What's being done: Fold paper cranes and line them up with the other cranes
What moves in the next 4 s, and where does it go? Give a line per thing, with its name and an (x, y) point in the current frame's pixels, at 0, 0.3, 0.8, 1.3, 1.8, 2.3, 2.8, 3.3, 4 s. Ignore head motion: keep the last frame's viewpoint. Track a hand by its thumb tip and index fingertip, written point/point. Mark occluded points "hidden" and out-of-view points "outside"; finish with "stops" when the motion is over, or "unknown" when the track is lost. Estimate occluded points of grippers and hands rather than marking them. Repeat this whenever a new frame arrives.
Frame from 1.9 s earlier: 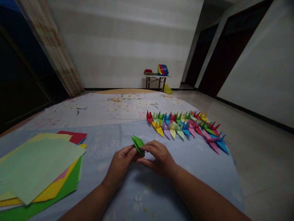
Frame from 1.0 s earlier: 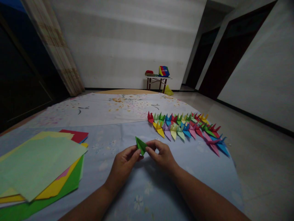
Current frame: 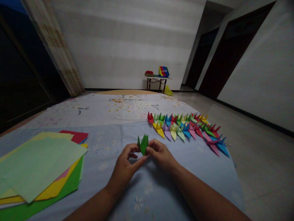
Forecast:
green origami paper crane: (143, 145) (144, 144) (141, 150) (143, 149) (142, 150) (142, 148) (142, 148) (143, 155) (143, 156)
left hand: (145, 156)/(141, 149) (140, 151)/(139, 147) (141, 151)/(134, 148) (145, 159)/(144, 146) (145, 160)/(146, 146) (142, 155)/(143, 146) (140, 151)/(135, 143) (142, 161)/(147, 157) (143, 171)/(145, 159)
right hand: (146, 149)/(147, 149) (146, 147)/(146, 148) (142, 152)/(143, 155) (144, 152)/(144, 155) (143, 154)/(144, 155) (144, 153)/(144, 154) (144, 151)/(146, 152) (147, 156)/(148, 158) (145, 158)/(143, 154)

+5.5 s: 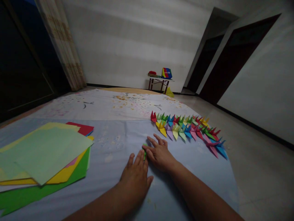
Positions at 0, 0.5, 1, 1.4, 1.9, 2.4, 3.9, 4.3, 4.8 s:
left hand: (153, 176)/(149, 159) (152, 173)/(149, 159) (152, 176)/(149, 160) (152, 175)/(149, 159) (148, 163)/(150, 158) (147, 157)/(147, 155) (143, 155)/(145, 155) (141, 159)/(145, 158) (141, 161)/(147, 160)
right hand: (147, 150)/(143, 147) (147, 153)/(143, 146) (149, 155)/(145, 146) (149, 148)/(146, 141) (147, 153)/(145, 143) (147, 151)/(149, 148) (148, 157)/(146, 153) (150, 158)/(147, 156) (151, 158)/(145, 155)

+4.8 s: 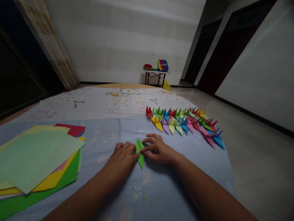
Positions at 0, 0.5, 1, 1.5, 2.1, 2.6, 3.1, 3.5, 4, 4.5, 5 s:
green origami paper crane: (140, 152) (140, 153) (140, 152) (139, 152) (140, 152) (135, 145) (141, 152) stops
left hand: (136, 159)/(142, 158) (133, 159)/(137, 160) (134, 161)/(143, 154) (132, 161)/(138, 159) (140, 155)/(139, 156) (141, 147)/(138, 148) (143, 151)/(144, 146) (140, 152)/(141, 152) (140, 153)/(139, 153) (140, 153)/(138, 149) (140, 152)/(138, 146)
right hand: (146, 155)/(140, 153) (147, 158)/(142, 155) (147, 157)/(141, 154) (145, 156)/(143, 155) (142, 155)/(143, 148) (146, 153)/(135, 146) (142, 148)/(142, 140) (143, 149)/(143, 143) (143, 149)/(145, 147) stops

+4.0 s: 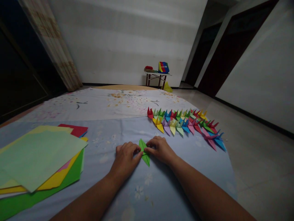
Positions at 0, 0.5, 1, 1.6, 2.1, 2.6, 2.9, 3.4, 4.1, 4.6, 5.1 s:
left hand: (142, 153)/(141, 153) (141, 153)/(140, 149) (142, 153)/(140, 146) (142, 154)/(143, 152) (143, 157)/(145, 156) (143, 158)/(146, 158) (142, 160)/(146, 160) (139, 163)/(147, 157) stops
right hand: (145, 150)/(146, 148) (145, 149)/(146, 145) (145, 151)/(145, 147) (150, 153)/(148, 151) (150, 153)/(146, 151) (152, 154)/(145, 153) (148, 152)/(147, 153) (147, 153)/(146, 151) (150, 156)/(146, 154) (151, 158)/(146, 155) (152, 158)/(149, 157)

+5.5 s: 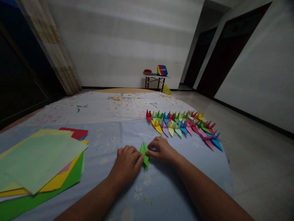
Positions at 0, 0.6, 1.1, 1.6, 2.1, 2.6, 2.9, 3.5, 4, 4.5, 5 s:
green origami paper crane: (144, 155) (142, 153) (142, 155) (145, 160) (147, 161) (148, 162) (147, 160) (148, 157) stops
left hand: (143, 158)/(143, 160) (140, 148)/(136, 143) (141, 148)/(142, 147) (144, 153)/(145, 152) (146, 154)/(146, 152) (148, 156)/(147, 154) (147, 154)/(146, 152) (146, 151)/(145, 156) (144, 150)/(146, 154) (144, 151)/(146, 153) (144, 153)/(143, 156)
right hand: (147, 153)/(148, 149) (143, 154)/(144, 144) (143, 156)/(143, 145) (142, 149)/(142, 148) (142, 148)/(145, 148) (145, 143)/(146, 149) (144, 145)/(144, 147) (145, 142)/(147, 145) (146, 141)/(148, 144) (146, 141)/(148, 145) (145, 143)/(146, 146)

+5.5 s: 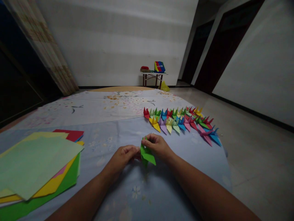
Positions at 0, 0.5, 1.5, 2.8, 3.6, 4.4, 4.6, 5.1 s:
green origami paper crane: (147, 154) (146, 154) (146, 155) (146, 156) (140, 150) (138, 152) (137, 152) (137, 159)
left hand: (140, 148)/(142, 156) (143, 151)/(143, 155) (141, 152)/(141, 156) (145, 153)/(144, 155) (142, 149)/(141, 152) (140, 148)/(142, 148) (141, 149)/(141, 150) (142, 151)/(144, 154)
right hand: (141, 142)/(145, 144) (142, 140)/(145, 144) (141, 143)/(144, 145) (141, 143)/(144, 145) (140, 145)/(143, 147) (144, 140)/(141, 139) (144, 141)/(142, 140) (143, 146)/(141, 145)

